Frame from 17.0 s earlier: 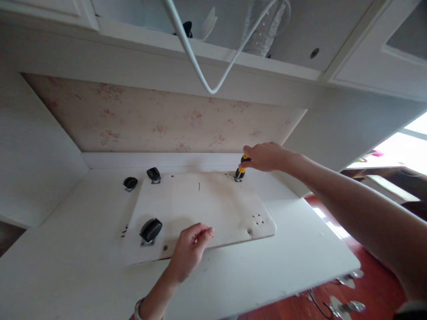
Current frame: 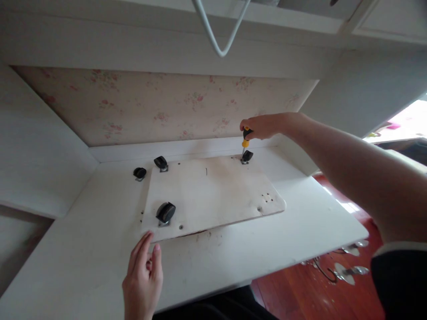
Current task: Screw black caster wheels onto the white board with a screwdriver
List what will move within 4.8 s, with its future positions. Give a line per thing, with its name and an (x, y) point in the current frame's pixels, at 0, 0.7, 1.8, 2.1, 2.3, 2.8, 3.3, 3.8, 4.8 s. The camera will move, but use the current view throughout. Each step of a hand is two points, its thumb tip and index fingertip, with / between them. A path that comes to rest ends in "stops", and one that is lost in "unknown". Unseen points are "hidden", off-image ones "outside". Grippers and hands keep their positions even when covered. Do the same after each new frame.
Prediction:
yellow and black screwdriver: (246, 143) (245, 143) (244, 142) (246, 141) (248, 143) (247, 145) (246, 145) (262, 145) hidden
right hand: (244, 140)/(241, 131) (239, 138)/(249, 130) (247, 137)/(241, 130) (252, 137)/(250, 130) (247, 139)/(254, 131) (243, 138)/(259, 138) (241, 140)/(255, 139) (260, 136)/(270, 134) unknown

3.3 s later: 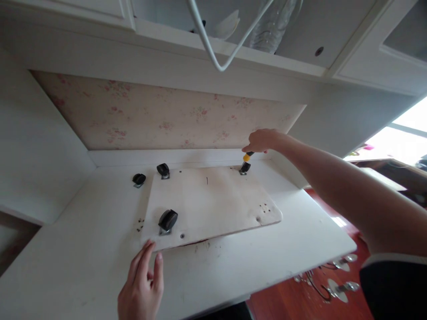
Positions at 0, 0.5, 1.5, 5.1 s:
yellow and black screwdriver: (247, 157) (261, 158) hidden hidden
left hand: (160, 256)/(154, 243) (162, 256)/(155, 242) (164, 253)/(156, 241) (181, 216)/(179, 222)
right hand: (242, 152)/(255, 152) (259, 150)/(268, 148) unknown

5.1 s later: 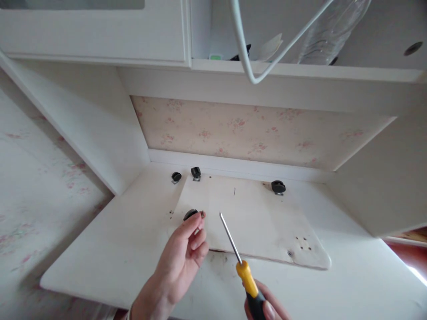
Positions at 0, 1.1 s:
small dark screw: (203, 214) (216, 214)
left hand: (202, 216)/(199, 221) (214, 217)/(214, 221)

